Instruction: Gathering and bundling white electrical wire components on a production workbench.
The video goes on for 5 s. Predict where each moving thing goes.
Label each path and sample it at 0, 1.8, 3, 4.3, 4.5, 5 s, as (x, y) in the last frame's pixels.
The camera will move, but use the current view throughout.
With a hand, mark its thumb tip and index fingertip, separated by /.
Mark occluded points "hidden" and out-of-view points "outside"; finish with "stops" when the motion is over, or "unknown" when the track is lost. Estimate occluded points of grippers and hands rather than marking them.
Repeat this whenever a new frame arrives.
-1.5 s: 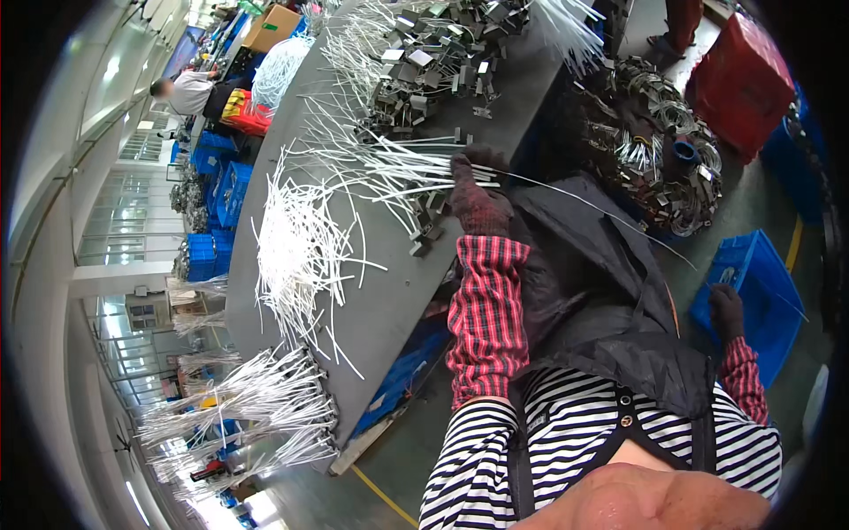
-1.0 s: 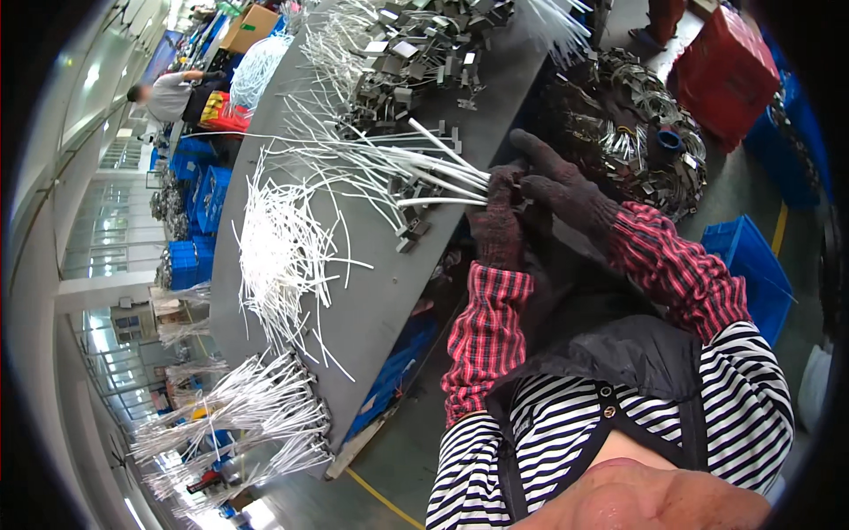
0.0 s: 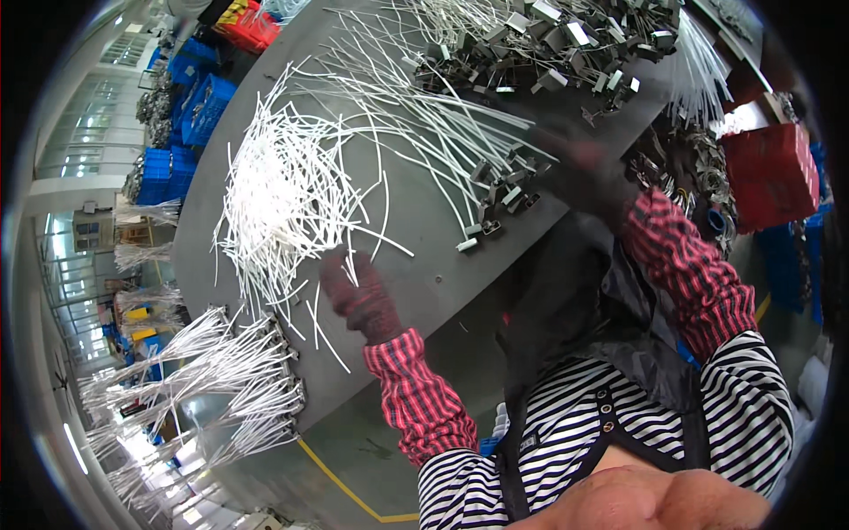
bundle of white-sleeved wires with metal brackets: (424, 132) (436, 136) (349, 81) (353, 91) (360, 100) (340, 103)
left hand: (361, 250)/(339, 248) (458, 177)/(460, 164) (275, 17)/outside outside (343, 2)/outside (328, 27)/outside
right hand: (537, 170)/(524, 128) (463, 138)/(478, 155) (430, 212)/(384, 84) (518, 242)/(509, 216) (515, 240)/(507, 218) (507, 201)/(500, 179)

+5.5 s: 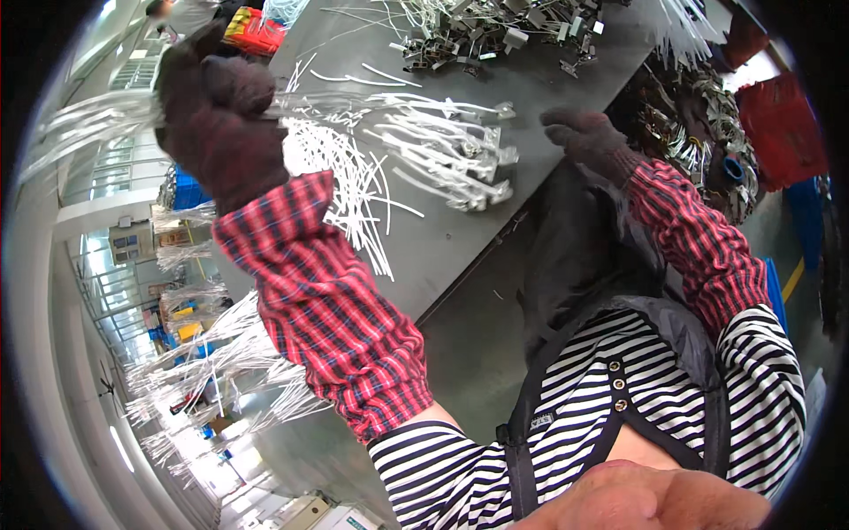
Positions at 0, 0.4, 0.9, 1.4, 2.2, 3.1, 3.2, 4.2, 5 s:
bundle of white-sleeved wires with metal brackets: (312, 109) (317, 132) (276, 162) (277, 164) (271, 192) (281, 317) (282, 317) (272, 246) (299, 187)
left hand: (225, 50)/(227, 33) (192, 77)/(237, 64) (132, 170)/(172, 129) (148, 138)/(196, 105) (75, 238)/(109, 232) (62, 408)/(98, 411) (65, 418)/(102, 421) (44, 338)/(90, 352) (170, 277)/(245, 223)
right hand: (550, 136)/(546, 125) (557, 148)/(552, 136) (511, 184)/(508, 172) (501, 150)/(496, 130) (536, 172)/(531, 158) (499, 236)/(473, 216) (497, 235)/(471, 215) (515, 145)/(505, 146) (314, 203)/(327, 184)

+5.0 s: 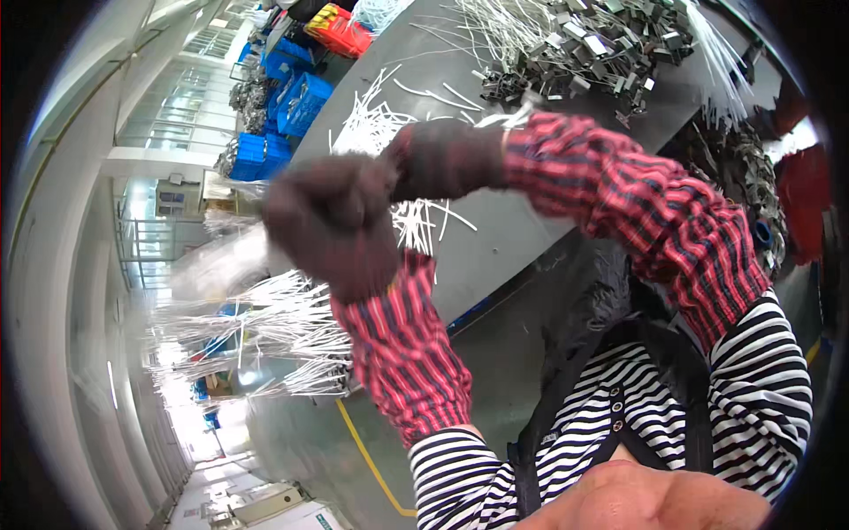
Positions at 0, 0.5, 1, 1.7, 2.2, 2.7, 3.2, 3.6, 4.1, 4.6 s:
bundle of white-sleeved wires with metal brackets: (378, 179) (534, 241) (519, 257) (524, 257) (544, 268) (543, 257) (540, 270) (536, 271) (533, 258) (532, 246)
translucent plastic tie strip: hidden hidden hidden (644, 123) (509, 293) (468, 309) (489, 304) (480, 309) (530, 281) (545, 284)
left hand: (258, 217)/(334, 192) (505, 325)/(495, 316) (532, 307)/(535, 313) (539, 299)/(534, 307) (554, 305)/(555, 290) (554, 311)/(542, 282) (534, 289)/(546, 292) (509, 289)/(510, 288) (485, 300)/(488, 284) (502, 285)/(499, 268)
right hand: (384, 196)/(396, 184) (513, 273)/(522, 276) (625, 184)/(623, 164) (615, 200)/(616, 195) (565, 288)/(560, 284) (490, 286)/(486, 282) (557, 294)/(552, 296) (559, 305)/(551, 302) (537, 274)/(538, 279) (535, 277)/(528, 269)

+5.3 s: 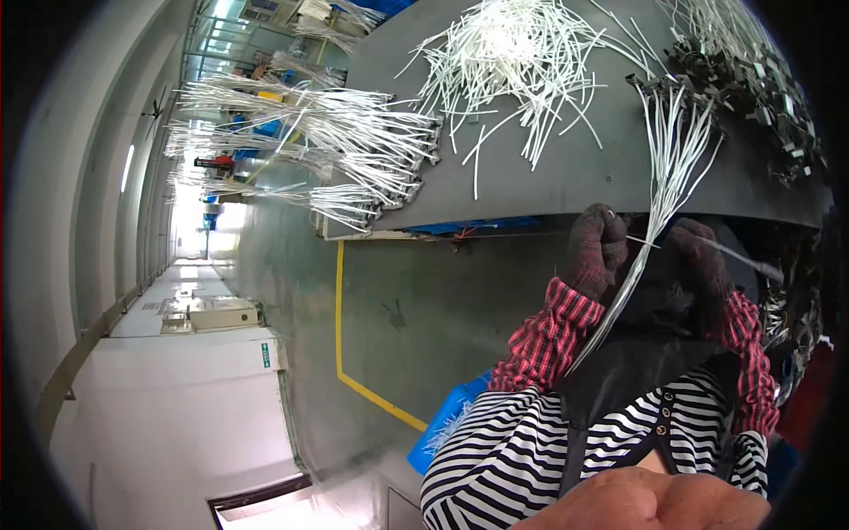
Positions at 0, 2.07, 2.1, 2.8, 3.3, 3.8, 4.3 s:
bundle of white-sleeved wires with metal brackets: (657, 223) (658, 212) (658, 212) (643, 229) (632, 223) (452, 36) (300, 132)
translucent plastic tie strip: (653, 244) (645, 235) (645, 235) (637, 239) (615, 240) hidden hidden
left hand: (606, 209)/(610, 224) (639, 237)/(637, 230) (638, 237)/(637, 230) (599, 216)/(605, 219) (615, 254)/(619, 256) (456, 37)/(441, 26) (292, 134)/(289, 127)
right hand: (665, 233)/(654, 234) (647, 245)/(637, 220) (647, 245)/(635, 224) (668, 257)/(666, 241) (686, 242)/(676, 231) (678, 253)/(673, 253) (684, 253)/(681, 261)

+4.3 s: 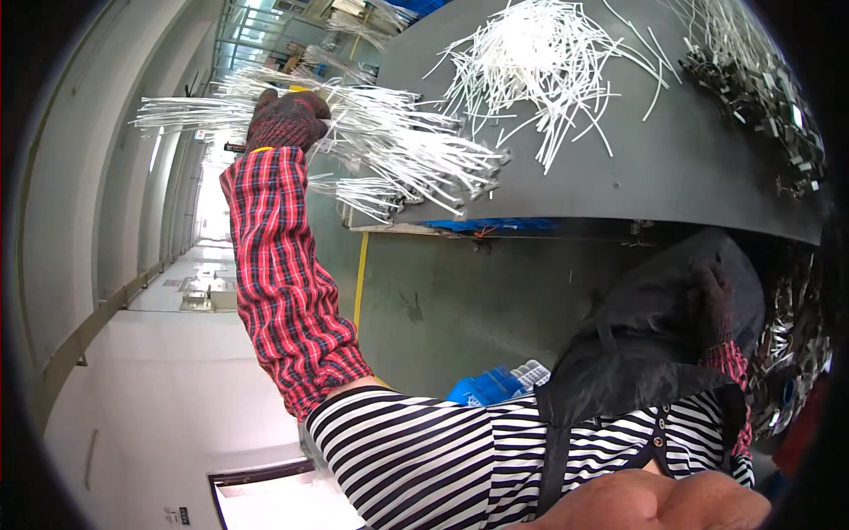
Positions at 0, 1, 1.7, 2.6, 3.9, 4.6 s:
bundle of white-sleeved wires with metal brackets: (332, 126) (350, 148) stops
thick bunch of white sleeves: hidden hidden hidden (537, 31) hidden (468, 24)
left hand: (324, 127)/(320, 120) (539, 123)/(512, 113) (601, 107)/(578, 49) (557, 49)/(524, 37) (598, 71)/(579, 43) (492, 21)/(492, 27)
right hand: (702, 270)/(699, 278) (695, 195)/(703, 177) (692, 203)/(697, 193) (694, 198)/(697, 187) (770, 366)/(777, 366) (777, 407)/(782, 401)

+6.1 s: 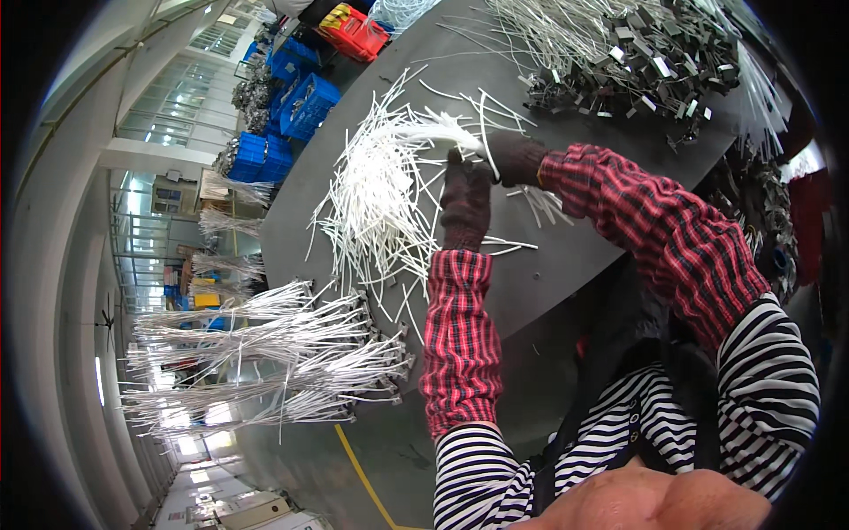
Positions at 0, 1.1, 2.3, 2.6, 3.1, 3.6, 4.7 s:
thick bunch of white sleeves: (464, 143) (494, 150) (529, 153) (555, 150) (556, 183) (526, 176) (549, 174)
left hand: (478, 168)/(456, 156) (505, 139)/(506, 139) (548, 158)/(539, 150) (577, 167)/(559, 146) (576, 183)/(556, 165) (511, 157)/(512, 144) (585, 186)/(575, 178)
right hand: (485, 175)/(487, 169) (528, 194)/(524, 158) (545, 178)/(544, 158) (543, 135)/(536, 68) (531, 174)/(502, 131) (564, 212)/(569, 166) (584, 166)/(578, 115)

